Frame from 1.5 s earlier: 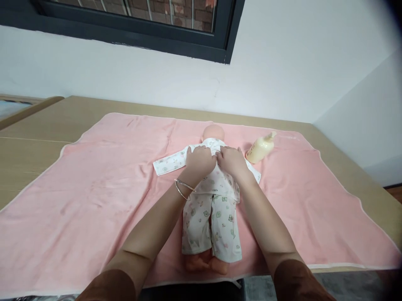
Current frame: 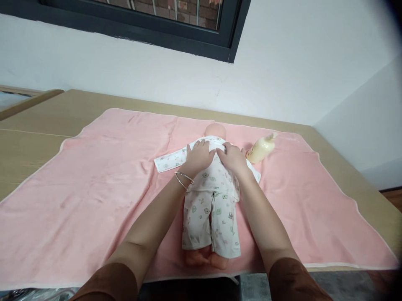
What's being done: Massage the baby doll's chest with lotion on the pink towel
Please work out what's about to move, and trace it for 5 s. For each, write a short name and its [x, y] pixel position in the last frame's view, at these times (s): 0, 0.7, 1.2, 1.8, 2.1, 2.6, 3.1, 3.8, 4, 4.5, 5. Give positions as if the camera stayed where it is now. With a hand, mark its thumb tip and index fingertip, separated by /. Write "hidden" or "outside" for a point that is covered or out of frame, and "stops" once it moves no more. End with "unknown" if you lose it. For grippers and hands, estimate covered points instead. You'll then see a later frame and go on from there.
right hand: [218, 149]/[220, 146] [218, 147]/[220, 142] [218, 147]/[221, 141] [219, 148]/[220, 140] [220, 148]/[219, 140] [215, 149]/[215, 139] [217, 150]/[218, 142] [218, 148]/[221, 140] [215, 155]/[216, 144] [218, 148]/[218, 140] [215, 147]/[218, 140]

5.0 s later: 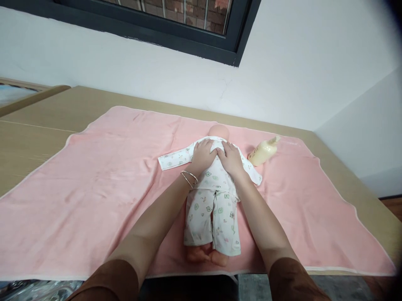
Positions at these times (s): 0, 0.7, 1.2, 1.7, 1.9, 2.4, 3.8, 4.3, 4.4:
left hand: [214, 149]/[214, 141] [205, 136]/[211, 143] [195, 127]/[207, 130] [197, 122]/[211, 126] [207, 125]/[224, 132] [248, 132]/[267, 137] [224, 130]/[241, 128] stops
right hand: [218, 148]/[221, 142] [211, 153]/[213, 141] [213, 151]/[215, 141] [224, 146]/[223, 133] [261, 133]/[265, 117] [283, 133]/[276, 128] [275, 141]/[277, 135] [264, 141]/[280, 126] [265, 138]/[272, 126]

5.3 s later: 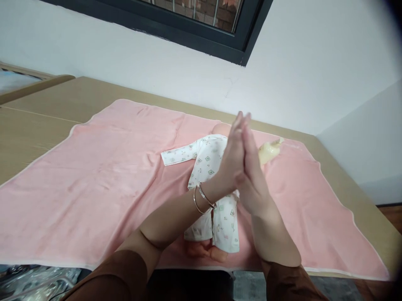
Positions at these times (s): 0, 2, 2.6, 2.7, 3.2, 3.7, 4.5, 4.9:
left hand: [242, 126]/[259, 110] [307, 174]/[316, 150] [216, 121]/[224, 125] [215, 127]/[222, 132] [210, 130]/[216, 132] [214, 131]/[219, 132] [222, 145]/[218, 149] [216, 143]/[218, 142]

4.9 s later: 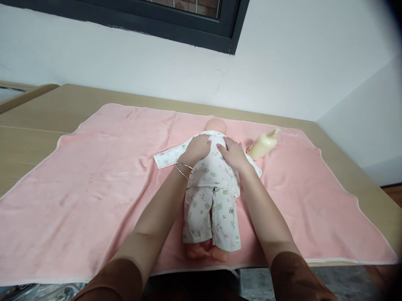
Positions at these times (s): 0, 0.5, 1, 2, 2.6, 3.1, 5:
left hand: [210, 140]/[212, 139] [215, 143]/[212, 141] [213, 147]/[211, 149] [210, 138]/[211, 138] [211, 139]/[211, 139] [213, 146]/[214, 149] [213, 143]/[214, 141]
right hand: [218, 144]/[221, 139] [219, 144]/[220, 140] [221, 146]/[221, 149] [222, 142]/[221, 138] [222, 143]/[223, 137] [224, 148]/[220, 149] [224, 143]/[220, 143]

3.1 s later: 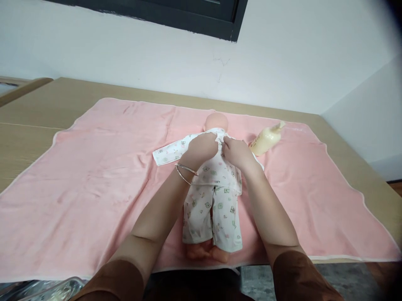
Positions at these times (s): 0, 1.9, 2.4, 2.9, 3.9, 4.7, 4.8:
left hand: [213, 142]/[214, 145] [214, 138]/[214, 136] unknown
right hand: [225, 143]/[221, 145] [225, 138]/[221, 139] [225, 138]/[222, 134] [224, 139]/[221, 135] [220, 147]/[216, 145] [219, 141]/[217, 147] [219, 139]/[218, 139]

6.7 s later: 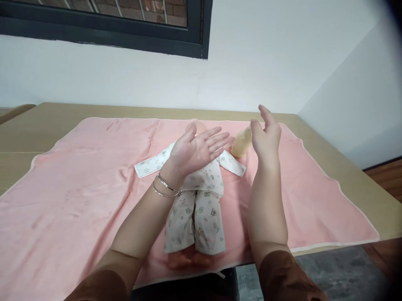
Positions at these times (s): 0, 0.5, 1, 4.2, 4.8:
left hand: [204, 124]/[218, 128] [233, 129]/[249, 130] [226, 130]/[241, 131] [156, 132]/[161, 101] [175, 134]/[181, 136]
right hand: [255, 120]/[258, 102] [250, 133]/[247, 115] [248, 135]/[244, 122] [153, 205]/[150, 155] [186, 151]/[180, 146]

